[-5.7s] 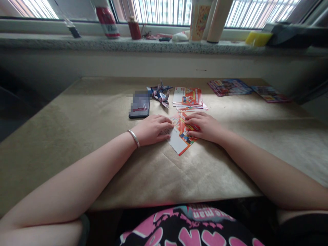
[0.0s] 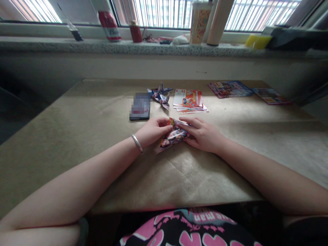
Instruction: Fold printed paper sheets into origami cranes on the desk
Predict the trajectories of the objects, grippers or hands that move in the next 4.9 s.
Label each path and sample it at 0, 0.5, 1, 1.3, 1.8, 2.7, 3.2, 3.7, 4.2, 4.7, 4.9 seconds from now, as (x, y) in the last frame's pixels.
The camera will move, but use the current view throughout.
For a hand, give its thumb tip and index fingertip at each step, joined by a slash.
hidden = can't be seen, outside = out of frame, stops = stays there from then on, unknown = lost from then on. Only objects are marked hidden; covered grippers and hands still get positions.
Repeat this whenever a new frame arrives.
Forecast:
colorful printed origami sheet: (174, 135) (179, 133) (181, 135) (179, 134) (178, 131) (177, 131) (178, 132) (178, 133) (180, 134) (190, 131) (190, 130)
left hand: (176, 128)/(176, 127) (176, 126)/(177, 124) (176, 126)/(179, 122) (175, 125)/(176, 120) (172, 122)/(175, 118) (173, 122)/(175, 118) (174, 122)/(175, 118) (175, 123)/(177, 118) (176, 124)/(176, 117) (182, 136)/(186, 128) (181, 139)/(187, 128)
right hand: (185, 139)/(176, 125) (187, 128)/(184, 126) (187, 128)/(184, 125) (187, 132)/(182, 126) (186, 128)/(182, 124) (185, 126)/(180, 124) (178, 120)/(176, 118) (178, 120)/(176, 119) (179, 119)/(179, 122) (185, 118)/(186, 120) (185, 118)/(186, 120)

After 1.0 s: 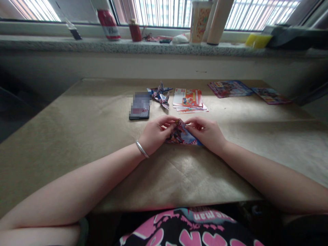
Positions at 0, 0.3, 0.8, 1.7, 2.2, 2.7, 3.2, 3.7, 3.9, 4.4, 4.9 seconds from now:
colorful printed origami sheet: (181, 135) (179, 134) (178, 130) (177, 131) (178, 131) (178, 132) (180, 134) (190, 131) (190, 129) stops
left hand: (176, 126)/(179, 121) (175, 125)/(176, 119) (172, 122)/(174, 118) (173, 122)/(175, 117) (174, 122)/(175, 118) (175, 123)/(177, 118) (176, 123)/(176, 117) (182, 136)/(186, 128) (181, 139)/(187, 128) (182, 141)/(187, 128) (182, 141)/(188, 130)
right hand: (186, 127)/(184, 125) (187, 132)/(182, 125) (186, 127)/(182, 123) (185, 125)/(180, 123) (178, 119)/(176, 117) (178, 119)/(176, 119) (179, 119)/(179, 121) (184, 118)/(186, 120) (185, 118)/(186, 119) (186, 115)/(186, 117) (186, 115)/(186, 117)

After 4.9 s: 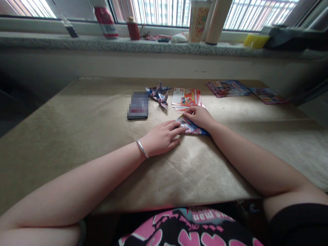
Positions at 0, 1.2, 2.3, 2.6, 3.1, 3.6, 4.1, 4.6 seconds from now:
colorful printed origami sheet: (189, 126) (175, 127) (180, 133) (185, 128) (183, 124) (183, 124) (183, 124) (178, 121)
left hand: (180, 141)/(186, 129) (171, 120)/(171, 117) (174, 124)/(173, 119) (177, 133)/(179, 127) (177, 136)/(180, 130) stops
right hand: (184, 114)/(185, 116) (178, 117)/(177, 116) (176, 118)/(178, 119) (177, 116)/(179, 117) (177, 113)/(178, 114) (177, 112)/(178, 114) (178, 113)/(178, 111) (183, 132)/(181, 133)

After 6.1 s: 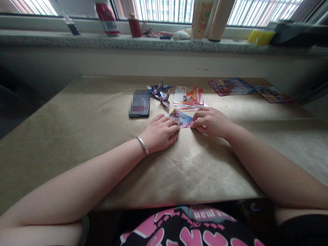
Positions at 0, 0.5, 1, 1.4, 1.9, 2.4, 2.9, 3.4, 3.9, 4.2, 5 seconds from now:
left hand: (178, 136)/(180, 130) (179, 136)/(180, 130) (181, 139)/(184, 125) (180, 138)/(185, 124) (174, 128)/(172, 129) (161, 124)/(156, 129) (156, 119)/(154, 122) (177, 126)/(180, 124) (176, 123)/(173, 124) (180, 125)/(176, 124) (174, 121)/(171, 123)
right hand: (195, 126)/(191, 129) (209, 124)/(205, 128) (202, 119)/(197, 120) (190, 126)/(185, 128) (190, 126)/(185, 128) (190, 126)/(184, 129) (190, 126)/(186, 128) (186, 125)/(183, 123) (184, 124)/(183, 125) (183, 124)/(181, 125) (193, 120)/(192, 122)

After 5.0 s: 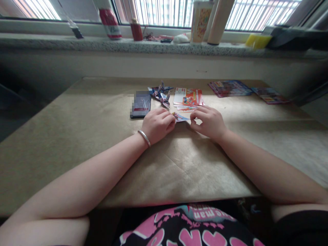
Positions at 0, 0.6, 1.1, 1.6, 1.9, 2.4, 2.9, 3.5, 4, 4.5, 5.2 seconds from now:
left hand: (175, 121)/(172, 123) (171, 121)/(169, 123) (173, 121)/(172, 122) (175, 125)/(175, 124) (173, 127)/(174, 125) (169, 125)/(169, 125) (166, 121)/(167, 118) (171, 123)/(171, 123) (164, 120)/(163, 121) (159, 118)/(159, 119) (171, 121)/(167, 122)
right hand: (193, 121)/(192, 122) (204, 117)/(202, 118) (187, 121)/(186, 122) (180, 126)/(181, 126) (181, 126)/(181, 127) (187, 124)/(187, 125) (193, 121)/(192, 123) (184, 124)/(184, 126) (192, 123)/(190, 124) (198, 120)/(195, 122) (197, 121)/(196, 123)

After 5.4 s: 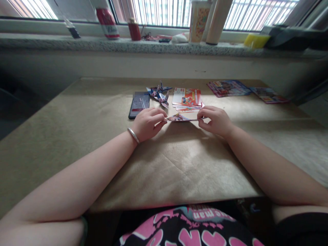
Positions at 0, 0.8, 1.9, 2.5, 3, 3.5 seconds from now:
left hand: (167, 122)/(165, 124) (161, 129)/(164, 128) (169, 129)/(170, 114) (168, 128)/(168, 105) (168, 128)/(172, 111) (169, 126)/(177, 112)
right hand: (201, 120)/(199, 122) (207, 121)/(205, 121) (190, 123)/(186, 117) (192, 121)/(187, 115) (189, 123)/(186, 115) (186, 118)/(190, 118)

